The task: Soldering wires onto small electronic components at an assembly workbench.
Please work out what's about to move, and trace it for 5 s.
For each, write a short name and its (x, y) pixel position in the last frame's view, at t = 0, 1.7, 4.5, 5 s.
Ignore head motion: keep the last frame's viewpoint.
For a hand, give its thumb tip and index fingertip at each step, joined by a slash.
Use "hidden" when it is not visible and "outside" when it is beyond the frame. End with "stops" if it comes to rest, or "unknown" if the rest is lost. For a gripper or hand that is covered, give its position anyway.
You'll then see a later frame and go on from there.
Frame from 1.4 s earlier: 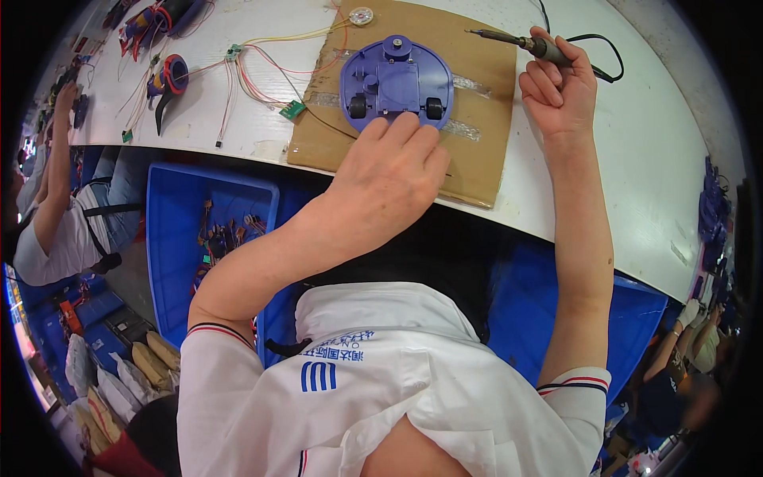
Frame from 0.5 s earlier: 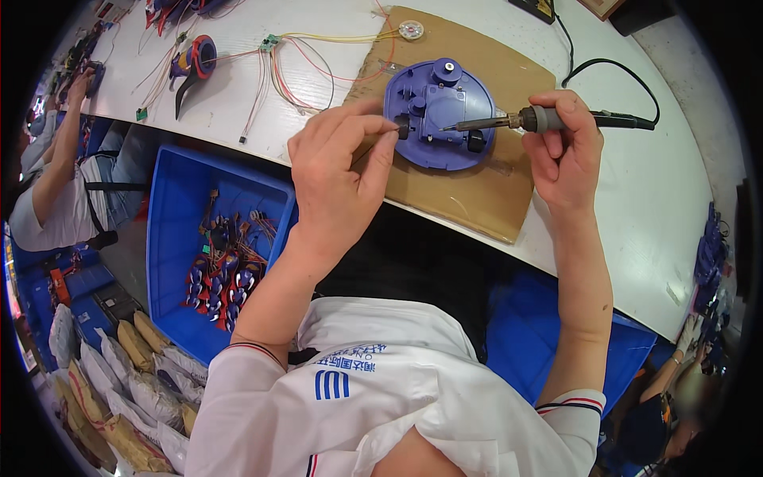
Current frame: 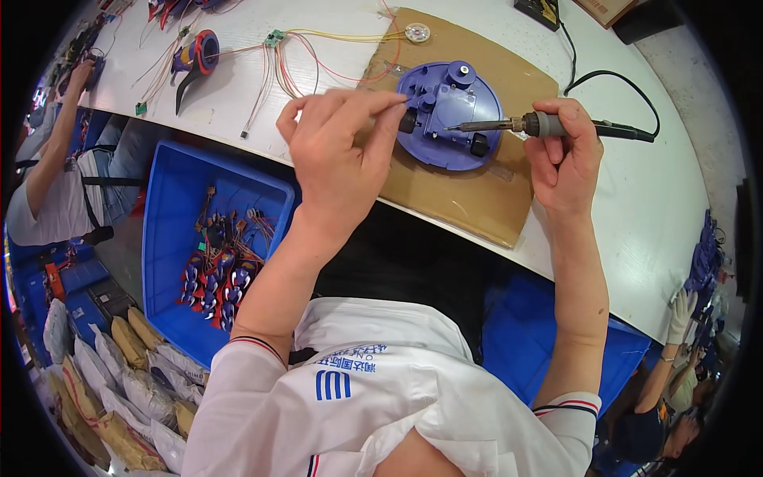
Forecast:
left hand: (396, 119)/(397, 119) (410, 152)/(410, 163) (448, 104)/(452, 105) unknown

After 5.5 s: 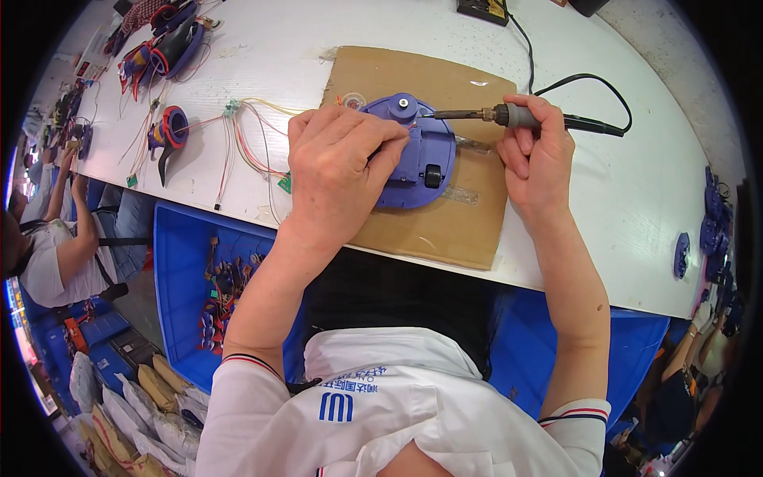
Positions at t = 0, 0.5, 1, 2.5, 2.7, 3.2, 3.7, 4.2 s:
soldering iron with grey grip: (516, 114) (520, 112) (540, 105) (543, 114) (541, 119) (540, 118) (532, 105) (535, 105)
purple wheeled toy base: (404, 151) (404, 151) (397, 147) (242, 98) (192, 96) (132, 123) stops
red and purple toy body with wire harness: (169, 131) (169, 131) (169, 131) (226, 85) (177, 88) (118, 119) stops
left hand: (396, 140)/(396, 141) (395, 143)/(394, 140) (420, 186)/(389, 90) (282, 103)/(232, 71) (226, 96)/(179, 76) (169, 56)/(184, 45) unknown
right hand: (535, 102)/(511, 103) (538, 101)/(515, 102) (557, 94)/(533, 86) (561, 105)/(547, 93) (556, 111)/(542, 99) (554, 109)/(541, 100) (551, 92)/(535, 88) (551, 94)/(534, 88)

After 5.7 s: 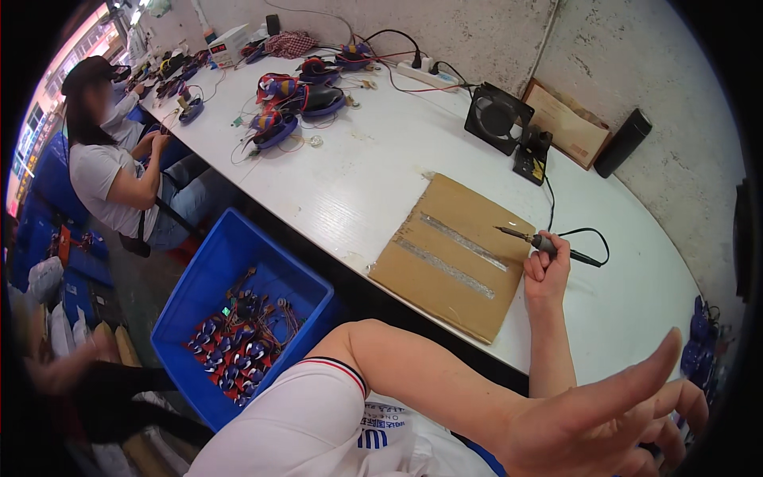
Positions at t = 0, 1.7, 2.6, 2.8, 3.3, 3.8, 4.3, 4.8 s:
soldering iron with grey grip: (544, 243) (513, 222) (568, 240) (567, 240) (569, 241) (568, 241) (589, 233) (586, 245)
purple wheeled toy base: hidden (631, 366) (445, 239) (446, 244) (447, 244) (466, 242) (450, 247) (450, 247)
right hand: (556, 236)/(545, 232) (517, 217)/(508, 220) (577, 233)/(566, 224) (578, 234)/(566, 225) (579, 235)/(567, 226) (577, 235)/(566, 227) (588, 232)/(577, 214) (592, 241)/(583, 226)

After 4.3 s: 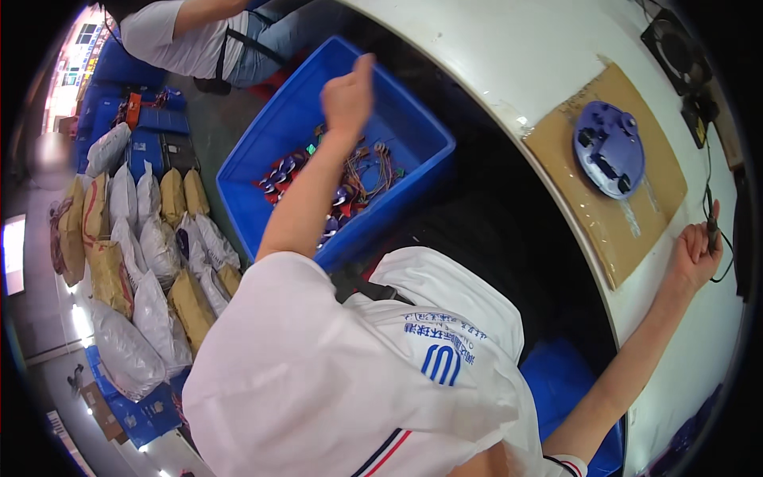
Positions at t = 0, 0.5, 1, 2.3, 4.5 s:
soldering iron with grey grip: (713, 234) (706, 243) (704, 234) (700, 231) (662, 216)
red and purple toy body with wire harness: hidden hidden (267, 127) outside outside
left hand: (373, 69)/(373, 98) (370, 163)/(347, 143) (255, 119)/(275, 120) (509, 9)/outside (581, 171)/(583, 172)
right hand: (713, 232)/(712, 205) (712, 245)/(711, 221) (712, 234)/(710, 212) (710, 234)/(705, 212) (681, 214)/(666, 197)

